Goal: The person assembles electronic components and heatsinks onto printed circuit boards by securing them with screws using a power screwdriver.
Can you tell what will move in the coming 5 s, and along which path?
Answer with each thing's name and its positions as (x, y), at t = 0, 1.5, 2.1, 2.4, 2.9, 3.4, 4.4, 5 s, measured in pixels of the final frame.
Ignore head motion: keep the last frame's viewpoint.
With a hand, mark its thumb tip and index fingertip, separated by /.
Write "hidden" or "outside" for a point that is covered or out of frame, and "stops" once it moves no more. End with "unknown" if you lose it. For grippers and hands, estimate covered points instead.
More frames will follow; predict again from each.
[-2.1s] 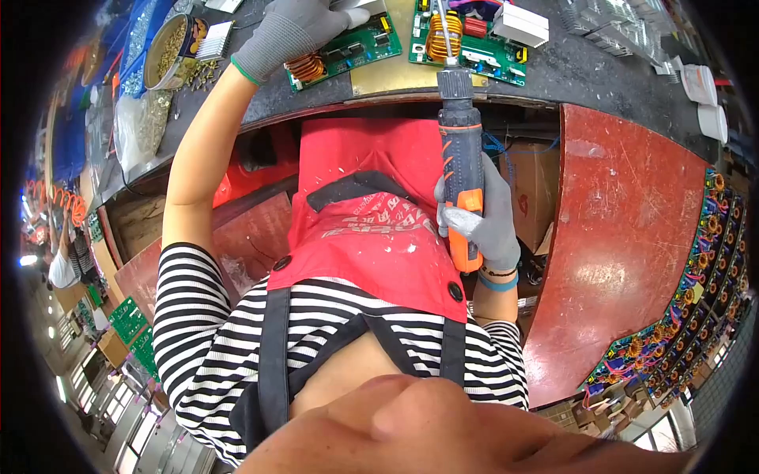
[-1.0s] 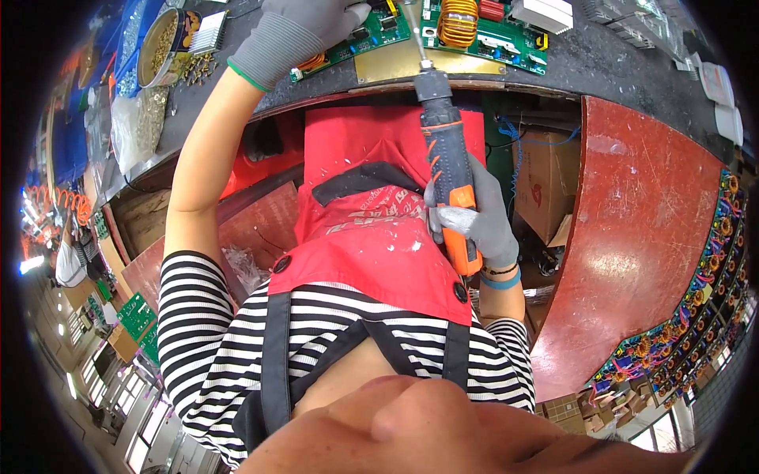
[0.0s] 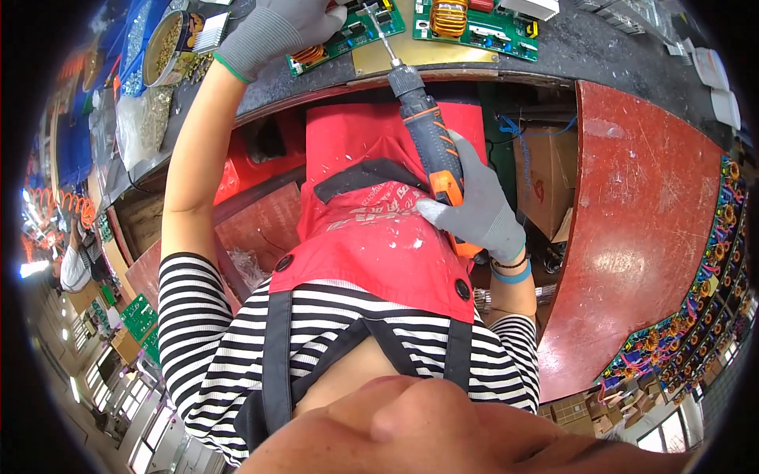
grey and orange power screwdriver: (432, 145) (417, 132) (419, 124) (408, 114) (433, 140) (431, 134) (416, 155) (420, 150)
small metal clamp with screw: hidden hidden hidden hidden hidden hidden (282, 10) (305, 11)
left hand: (341, 5)/outside (365, 4)/outside (347, 2)/outside outside outside outside outside/(298, 1) outside/(318, 10)
right hand: (419, 206)/(444, 135) (403, 188)/(427, 122) (447, 167)/(395, 129) (439, 149)/(375, 114) (451, 200)/(411, 139) (443, 209)/(418, 137) (447, 230)/(400, 149) (418, 212)/(425, 126)

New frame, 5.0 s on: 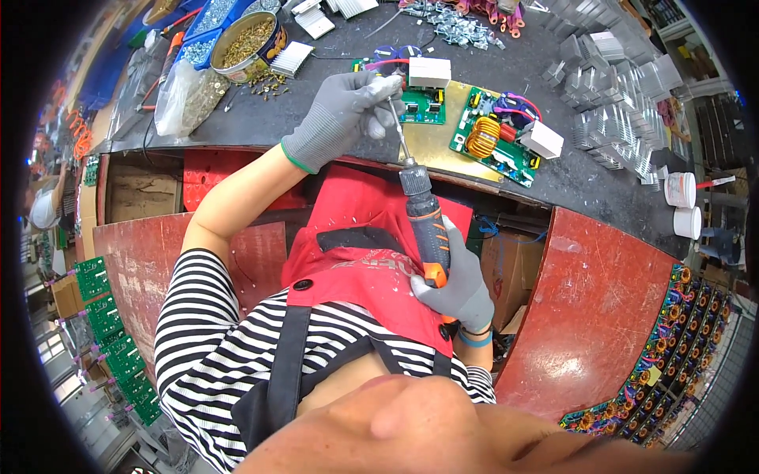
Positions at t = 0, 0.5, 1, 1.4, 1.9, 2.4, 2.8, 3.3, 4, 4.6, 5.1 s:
grey and orange power screwdriver: (428, 235) (425, 226) (439, 219) (494, 259) (504, 289) (487, 285) (487, 284) (471, 284) (461, 268) (455, 264) (452, 261)
finned aluminium heatsink: (292, 59) (292, 59) (298, 53) (417, 61) (520, 150) (522, 160) (520, 160) (523, 169) hidden hidden hidden
small metal clamp with screw: (389, 92) (390, 89) (433, 77) (542, 131) (573, 178) (547, 169) (547, 173) (518, 174) hidden hidden hidden
left hand: (393, 78)/(396, 96) (391, 75)/(399, 90) (294, 71)/(278, 52) (401, 78)/(415, 44) (503, 157)/(530, 138) (510, 161)/(534, 143) (500, 157)/(540, 145) (515, 167)/(543, 145) (514, 164)/(540, 146) (499, 155)/(538, 145) (500, 156)/(533, 143)
right hand: (413, 281)/(437, 217) (413, 274)/(426, 214) (422, 262)/(434, 210) (464, 293)/(485, 252) (470, 320)/(499, 280) (454, 319)/(484, 275) (457, 318)/(482, 276) (450, 318)/(467, 279) (439, 303)/(453, 263) (430, 298)/(448, 264) (430, 297)/(444, 262)

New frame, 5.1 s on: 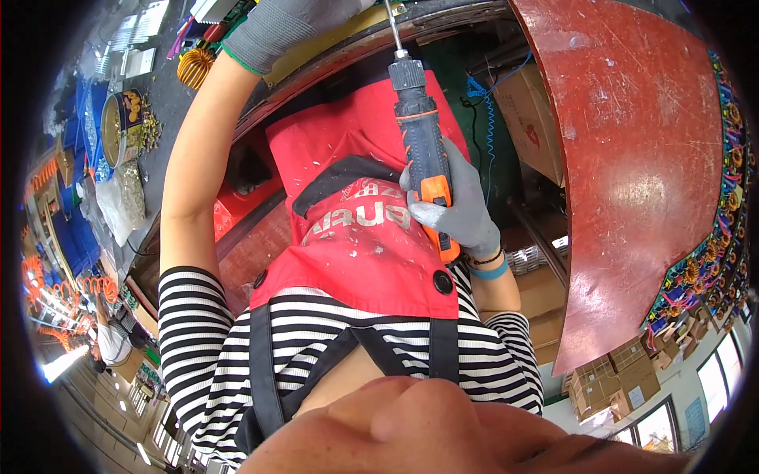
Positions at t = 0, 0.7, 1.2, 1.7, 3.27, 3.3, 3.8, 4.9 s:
grey and orange power screwdriver: (422, 145) (432, 143) (442, 142) (455, 170) (345, 151) (346, 151) (348, 145) (372, 123)
finned aluminium heatsink: (138, 62) (138, 62) (138, 62) (138, 62) (138, 62) (138, 62) (138, 62) (153, 51)
small metal clamp with screw: hidden hidden hidden hidden (163, 66) (163, 66) (187, 61) (246, 1)
left hand: outside outside outside outside (156, 80)/(175, 48) (156, 80)/(175, 48) (171, 69)/(198, 45) (166, 60)/(139, 45)
right hand: (418, 205)/(414, 150) (425, 206)/(423, 137) (480, 191)/(411, 141) (467, 243)/(435, 159) (404, 217)/(329, 150) (403, 215)/(329, 149) (367, 205)/(344, 113) (377, 188)/(369, 104)

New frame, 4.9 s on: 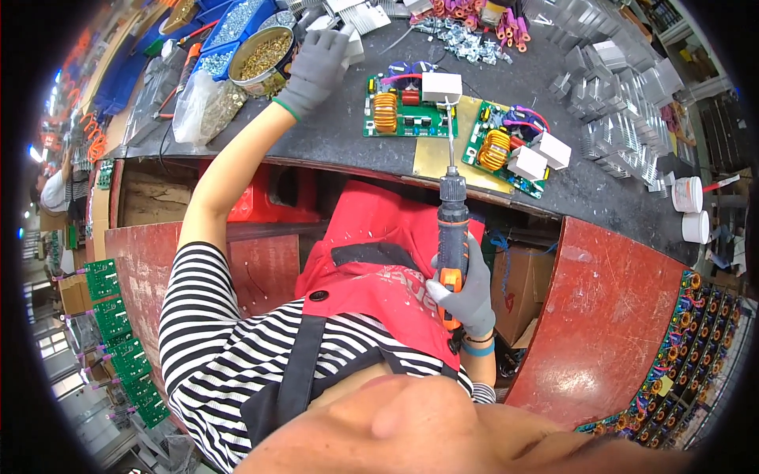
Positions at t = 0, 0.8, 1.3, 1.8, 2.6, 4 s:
grey and orange power screwdriver: (452, 243) (472, 254) (461, 259) (447, 258) (426, 243) (415, 240)
finned aluminium heatsink: (350, 45) (414, 108) (420, 108) (420, 115) hidden hidden
small metal clamp with screw: (447, 104) (495, 115) (479, 117) (456, 121) hidden hidden
left hand: (346, 60)/(351, 28) (410, 121)/(430, 102) (419, 122)/(439, 92) (428, 123)/(444, 102) (411, 115)/(426, 93) (409, 122)/(430, 95)
right hand: (429, 283)/(456, 230) (443, 295)/(476, 244) (437, 296)/(462, 249) (425, 298)/(453, 246) (402, 283)/(430, 235) (387, 275)/(430, 228)

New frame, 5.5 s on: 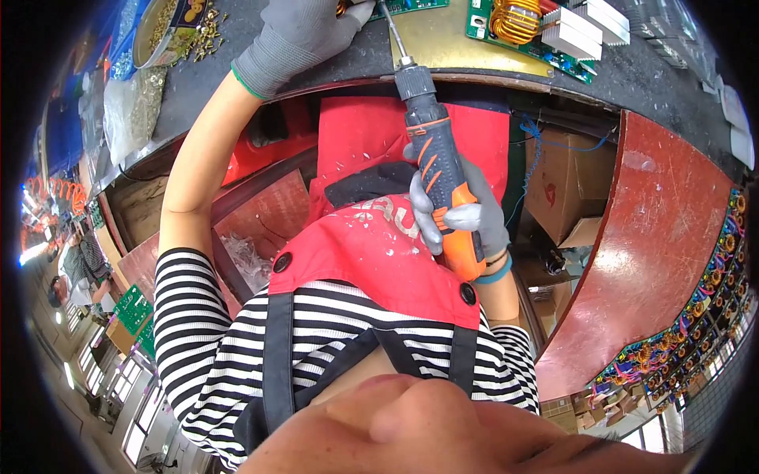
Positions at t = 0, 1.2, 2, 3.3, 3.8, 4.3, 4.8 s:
grey and orange power screwdriver: (438, 160) (447, 196) (478, 224) (531, 187) (513, 192) (476, 180) (456, 156)
small brass screw: hidden hidden (352, 58) outside (540, 6) (458, 5) outside
left hand: outside outside (329, 57)/(354, 45) outside outside outside outside
right hand: (449, 218)/(412, 153) (449, 263)/(427, 177) (496, 296)/(451, 210) (495, 237)/(518, 171) (477, 246)/(501, 180) (451, 237)/(466, 166) (439, 219)/(445, 153)

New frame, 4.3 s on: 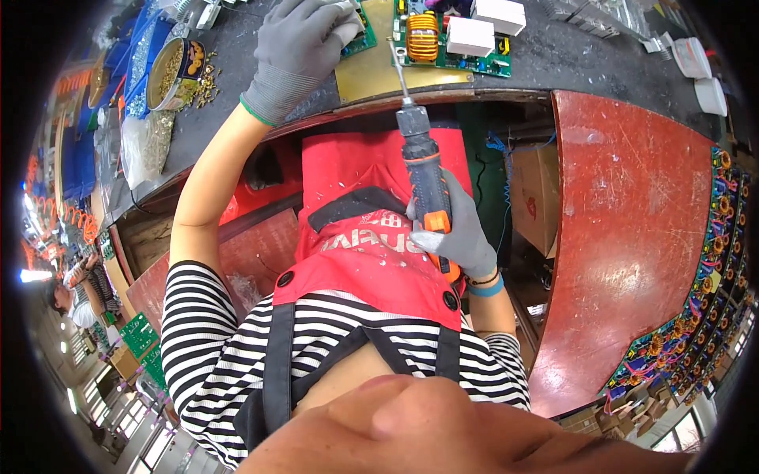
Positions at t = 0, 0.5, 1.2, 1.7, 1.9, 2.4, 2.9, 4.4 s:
grey and orange power screwdriver: (428, 186) (409, 169) (404, 164) (403, 163) (403, 163) (398, 163) (400, 163) (424, 227)
small brass screw: (390, 43) (367, 39) hidden hidden hidden hidden hidden hidden
left hand: (357, 21)/(354, 4) (360, 20)/(356, 7) (353, 21)/(351, 11) (355, 23)/(352, 11) (356, 22)/(354, 9) (357, 23)/(355, 6) (354, 21)/(355, 6) (294, 101)/(299, 82)
right hand: (412, 239)/(420, 177) (399, 224)/(401, 169) (393, 216)/(397, 162) (391, 217)/(395, 163) (390, 216)/(394, 162) (386, 215)/(386, 163) (393, 215)/(388, 162) (438, 293)/(407, 219)

